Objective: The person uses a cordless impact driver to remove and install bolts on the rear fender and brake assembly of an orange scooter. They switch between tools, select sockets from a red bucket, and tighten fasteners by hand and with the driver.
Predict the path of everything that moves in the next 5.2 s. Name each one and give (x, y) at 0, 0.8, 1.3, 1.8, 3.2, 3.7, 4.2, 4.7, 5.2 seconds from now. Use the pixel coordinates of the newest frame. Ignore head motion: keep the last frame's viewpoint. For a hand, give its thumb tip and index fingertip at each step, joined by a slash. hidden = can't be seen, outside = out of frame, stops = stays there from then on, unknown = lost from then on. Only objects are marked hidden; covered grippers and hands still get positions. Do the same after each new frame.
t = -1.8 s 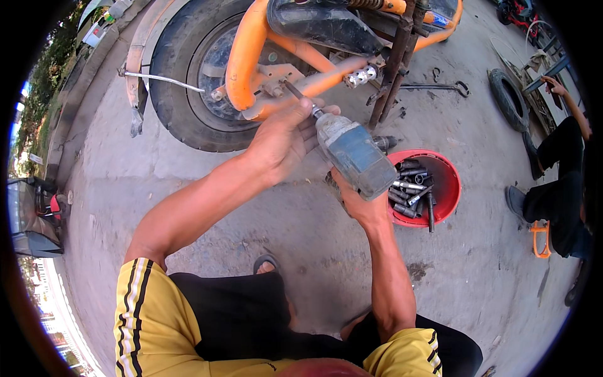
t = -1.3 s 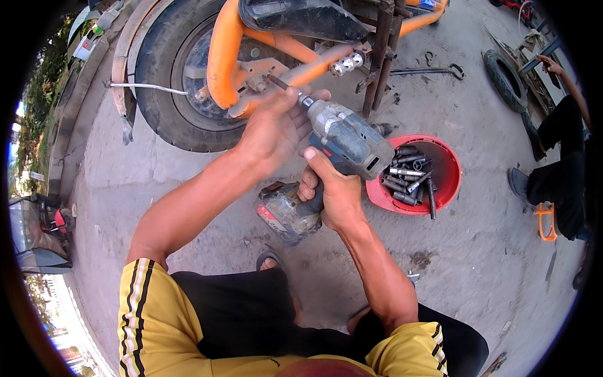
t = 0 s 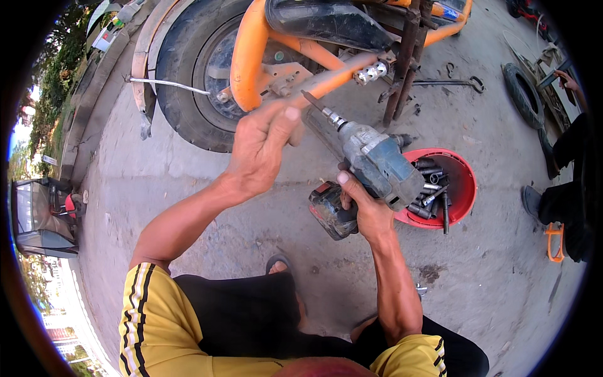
blue-grey cordless impact driver: (377, 168) (364, 158) (360, 159) (364, 153) (368, 149) stops
screwdriver bit with chrome adapter: (323, 109) (315, 101) (309, 97) (311, 97) (314, 97) stops
left hand: (291, 107)/(293, 136) (249, 41)/(243, 28) (260, 44)/(239, 27) (258, 44)/(242, 25) (288, 63)/(242, 27) stops
right hand: (339, 174)/(344, 176) (326, 162)/(325, 161) (324, 167)/(328, 156) (327, 158)/(333, 162) (329, 158)/(334, 163) (326, 156)/(332, 161) (327, 157)/(334, 162) (328, 159)/(335, 163) (330, 159)/(337, 166)

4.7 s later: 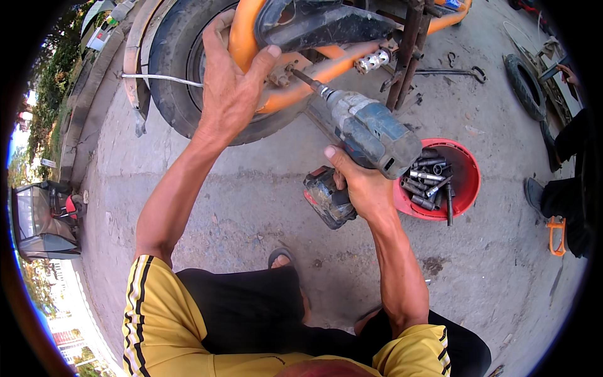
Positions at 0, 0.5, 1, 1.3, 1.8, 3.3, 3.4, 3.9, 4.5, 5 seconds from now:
blue-grey cordless impact driver: (373, 137) (374, 139) (392, 147) (390, 173) (403, 187) (304, 210) (302, 209) (297, 218) (304, 218) (298, 233)
screwdriver bit with chrome adapter: (314, 84) (315, 86) (343, 91) (338, 122) (352, 151) (310, 167) (309, 167) (296, 179) (306, 187) (304, 206)
left hand: (284, 48)/(236, 14) (284, 50)/(238, 16) (315, 125)/(322, 97) (305, 139)/(301, 99) (318, 147)/(323, 136) (316, 143)/(322, 153) (317, 143)/(322, 153) (303, 149)/(311, 158) (315, 159)/(320, 167) (310, 178)/(310, 190)
right hand: (328, 150)/(335, 153) (330, 150)/(338, 157) (348, 156)/(354, 155) (358, 185)/(355, 178) (381, 200)/(377, 197) (311, 232)/(322, 200) (311, 233)/(322, 200) (312, 233)/(313, 210) (303, 228)/(319, 211) (301, 241)/(304, 211)

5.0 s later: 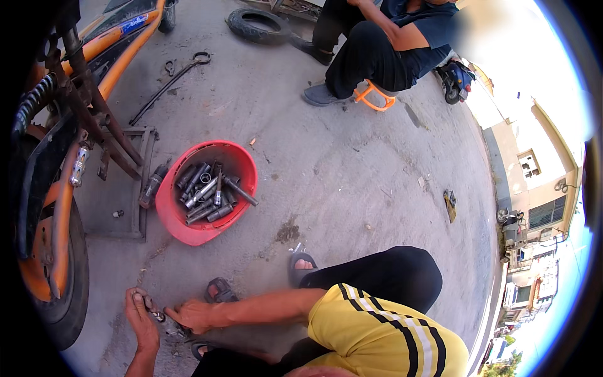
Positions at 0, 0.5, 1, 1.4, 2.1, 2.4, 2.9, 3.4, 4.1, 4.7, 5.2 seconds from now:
blue-grey cordless impact driver: (181, 327) (168, 321) (174, 323) (170, 319) (176, 330) (176, 330) (176, 330) (176, 330) (179, 329) (261, 274) (257, 269)
screwdriver bit with chrome adapter: (154, 312) hidden hidden hidden (126, 275) (121, 253) (130, 238) (140, 284) (119, 268) stops
left hand: (134, 290)/(144, 296) (126, 275)/(136, 276) (127, 274)/(135, 275) (126, 266)/(132, 269) (109, 249)/(118, 247) (110, 249)/(119, 243) (114, 265)/(124, 262) (138, 273)/(144, 276) (130, 280)/(127, 280) (166, 250)/(162, 234) (205, 213)/(207, 205)
right hand: (192, 327)/(168, 308) (187, 320)/(165, 305) (192, 316)/(170, 305) (191, 316)/(166, 300) (148, 305)/(147, 284) (127, 261)/(135, 270) (128, 246)/(138, 254) (148, 295)/(153, 285) (200, 320)/(181, 310) (286, 269)/(269, 262) (274, 265)/(262, 260)

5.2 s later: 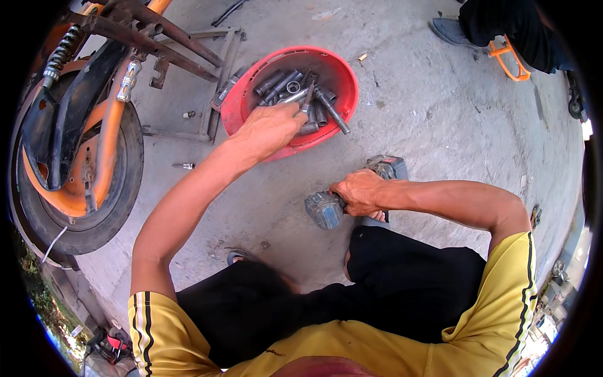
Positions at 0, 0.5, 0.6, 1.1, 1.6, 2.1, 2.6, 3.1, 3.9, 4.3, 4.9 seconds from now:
blue-grey cordless impact driver: (327, 208) (329, 206) (329, 204) (330, 200) (338, 198) (335, 199) (333, 201) (335, 199) (335, 193) (287, 214) (119, 212)
large dark impact socket: hidden hidden hidden hidden hidden hidden hidden (271, 98) (107, 174) (103, 173) (106, 166)
left hand: (290, 128)/(294, 120) (317, 111)/(322, 102) (312, 89)/(310, 78) (307, 123)/(314, 119) (317, 117)/(314, 115) (312, 119)/(311, 108) (302, 114)/(312, 105) (258, 86)/(275, 86) (101, 172)/(113, 158) (98, 174)/(103, 160) (99, 165)/(108, 150)
right hand: (348, 207)/(339, 195) (351, 207)/(341, 195) (350, 206)/(342, 195) (353, 202)/(346, 190) (364, 195)/(353, 183) (360, 196)/(351, 184) (355, 199)/(345, 188) (355, 195)/(350, 187) (361, 191)/(356, 179) (320, 219)/(310, 200) (182, 191)/(191, 167)

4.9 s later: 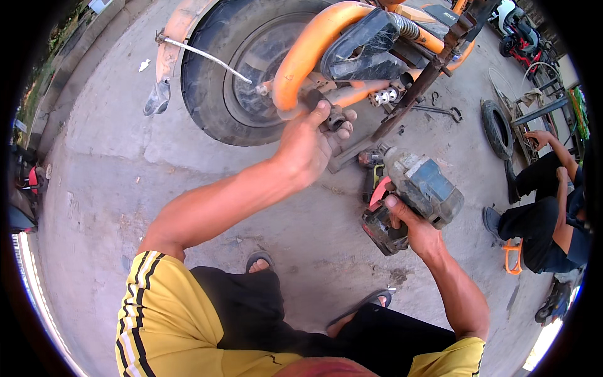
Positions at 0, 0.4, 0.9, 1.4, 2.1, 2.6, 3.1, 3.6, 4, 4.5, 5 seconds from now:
blue-grey cordless impact driver: (421, 188) (382, 176) (361, 162) (362, 165) (359, 165) (368, 166) (370, 163) (364, 165) (365, 190) (348, 195) (360, 197)
large dark impact socket: (325, 110) (324, 109) (321, 106) (322, 105) (321, 107) (324, 108) (325, 111) (323, 107) (335, 148) (325, 174) (328, 155)
left hand: (325, 103)/(339, 107) (323, 100)/(339, 109) (322, 101)/(339, 108) (322, 104)/(344, 112) (322, 104)/(346, 117) (330, 113)/(350, 127) (328, 135)/(347, 145) (323, 101)/(347, 117) (339, 154)/(348, 165) (294, 174)/(295, 181) (312, 161)/(319, 171)
right hand: (384, 200)/(388, 191) (346, 179)/(344, 178) (323, 169)/(326, 166) (322, 170)/(326, 170) (318, 172)/(324, 172) (326, 174)/(330, 173) (329, 173)/(333, 177) (322, 174)/(328, 176) (332, 200)/(337, 200) (326, 202)/(330, 202) (329, 206)/(332, 202)

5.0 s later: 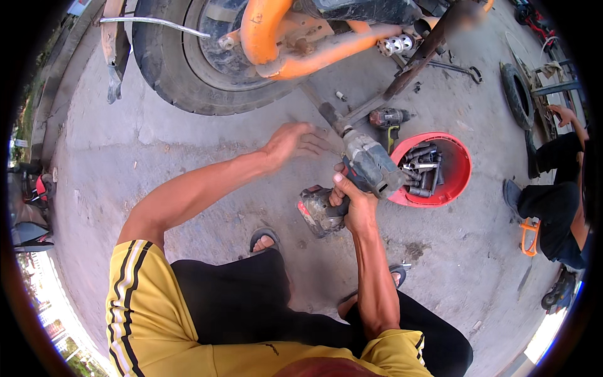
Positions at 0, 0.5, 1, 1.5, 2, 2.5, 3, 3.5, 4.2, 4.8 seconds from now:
blue-grey cordless impact driver: (371, 165) (372, 133) (372, 122) (372, 120) (372, 119) (366, 121) (332, 109) (362, 117) (368, 118) (371, 124)
large dark impact socket: (331, 116) (316, 59) (311, 57) (310, 55) (310, 55) (305, 55) (298, 53) (309, 47) (310, 54) (311, 57)
left hand: (313, 124)/(322, 134) (318, 69)/(342, 85) (308, 71)/(341, 77) (318, 83)/(352, 96) (320, 86)/(352, 102) (315, 85)/(350, 101) (278, 79)/(312, 80) (315, 78)/(348, 89) (320, 89)/(352, 116) (326, 90)/(355, 120)
right hand: (334, 176)/(338, 171) (322, 144)/(327, 140) (323, 132)/(328, 135) (319, 129)/(326, 134) (318, 129)/(323, 134) (317, 126)/(321, 134) (306, 130)/(319, 100) (313, 129)/(319, 115) (315, 132)/(320, 138) (317, 135)/(323, 146)

